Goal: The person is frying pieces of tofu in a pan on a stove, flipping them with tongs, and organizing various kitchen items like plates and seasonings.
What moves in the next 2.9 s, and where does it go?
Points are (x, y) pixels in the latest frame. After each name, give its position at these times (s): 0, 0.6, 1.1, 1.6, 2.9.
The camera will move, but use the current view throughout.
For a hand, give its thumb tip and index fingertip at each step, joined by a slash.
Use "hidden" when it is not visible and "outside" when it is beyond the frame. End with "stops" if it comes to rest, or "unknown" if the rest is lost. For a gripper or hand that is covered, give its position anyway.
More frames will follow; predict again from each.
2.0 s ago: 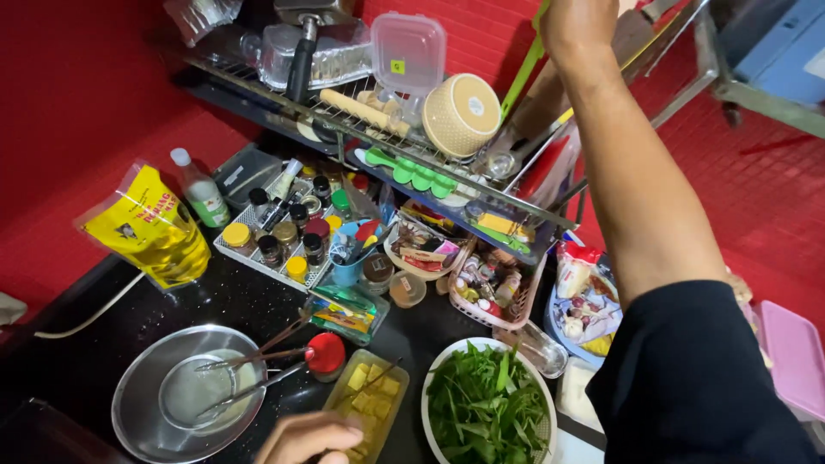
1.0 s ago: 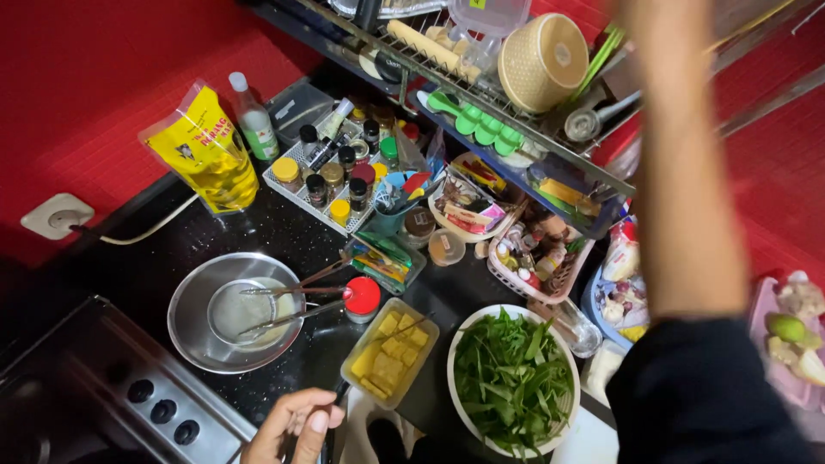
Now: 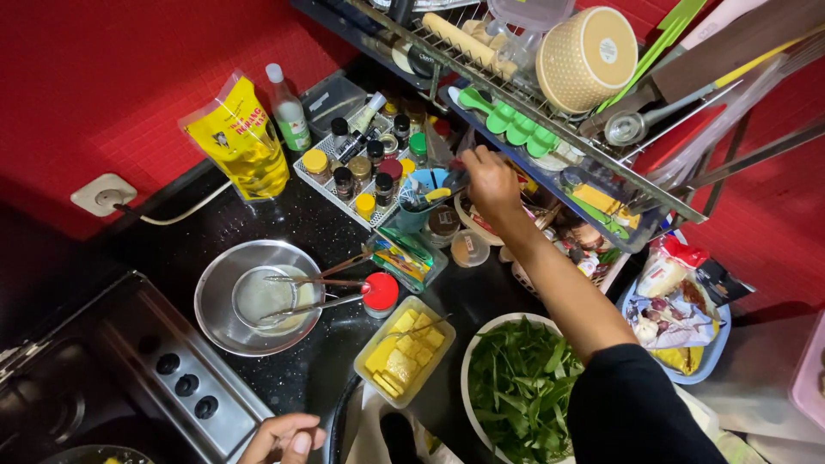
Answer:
right hand: (475, 172)/(465, 162) (470, 191)/(462, 176) (455, 180)/(455, 178) (443, 205)/(441, 185) (444, 167)/(440, 160)

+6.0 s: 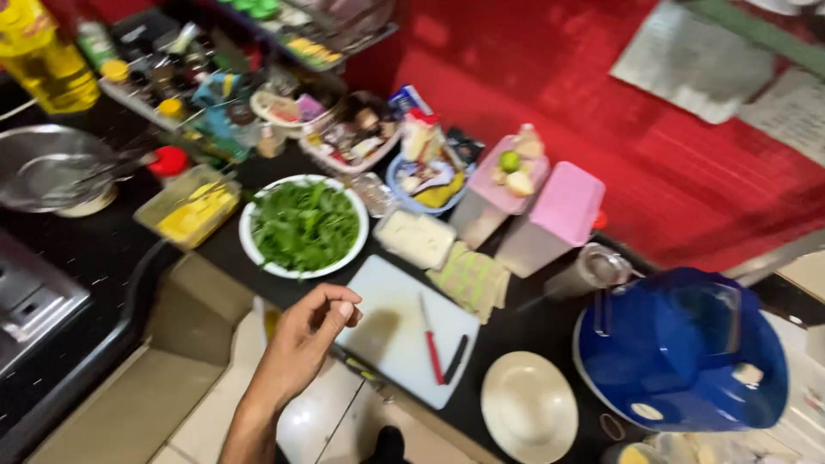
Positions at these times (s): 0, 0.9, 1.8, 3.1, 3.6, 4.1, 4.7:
left hand: (345, 306)/(355, 304) (32, 341)/(51, 328) unknown
right hand: (711, 130)/(701, 98) (231, 213)/(222, 183) (243, 107)/(249, 80) (257, 66)/(262, 57) (230, 54)/(236, 47) (181, 103)/(176, 86) (214, 83)/(215, 87)

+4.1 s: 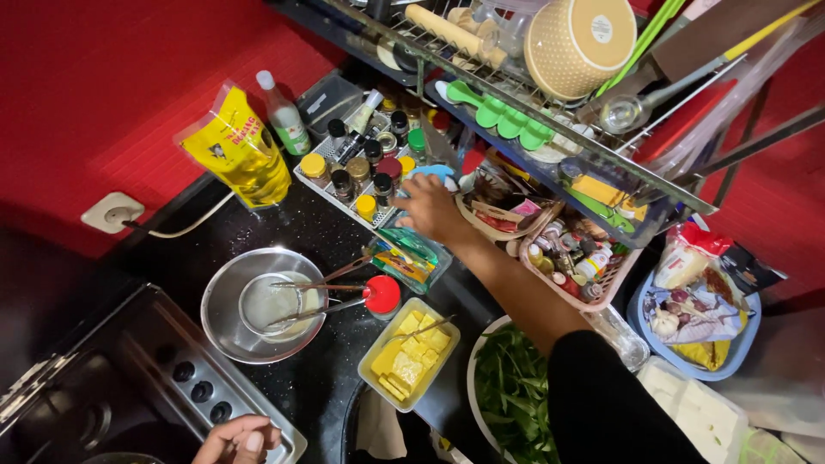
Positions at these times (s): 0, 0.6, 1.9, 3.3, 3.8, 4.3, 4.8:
metal tongs: (320, 299) (320, 299) (320, 299) (320, 299) (320, 299) (329, 282) (198, 431)
left hand: (255, 434)/(258, 426) (254, 445)/(258, 438) outside outside outside outside outside
right hand: (401, 220)/(395, 199) (427, 183)/(425, 185) outside (364, 398)/(359, 388) (338, 316)/(333, 277) (350, 294)/(359, 262) (237, 443)/(223, 397)

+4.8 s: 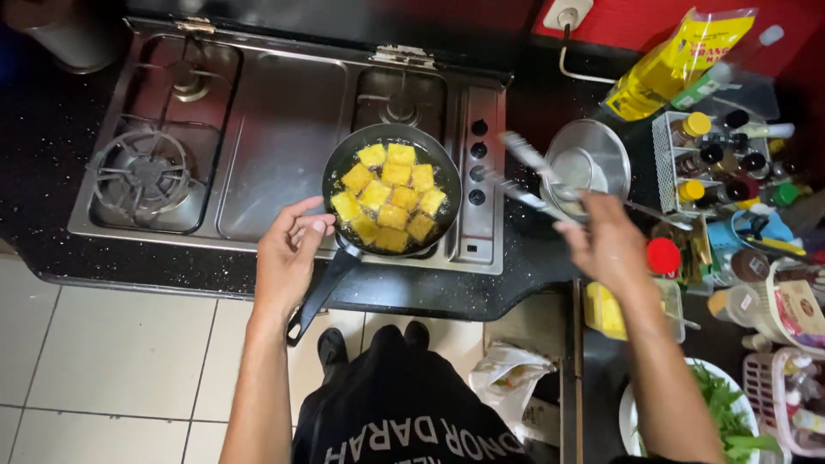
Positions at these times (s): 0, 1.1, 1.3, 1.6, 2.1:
metal tongs: (548, 189) (435, 213) stops
left hand: (320, 221)/(319, 200) (297, 231)/(300, 211) (299, 229)/(303, 209) (303, 227)/(307, 208) (298, 223)/(301, 205)
right hand: (560, 222)/(581, 190) (465, 237)/(465, 207) (462, 238)/(464, 211) (462, 234)/(463, 211) (468, 234)/(468, 209)

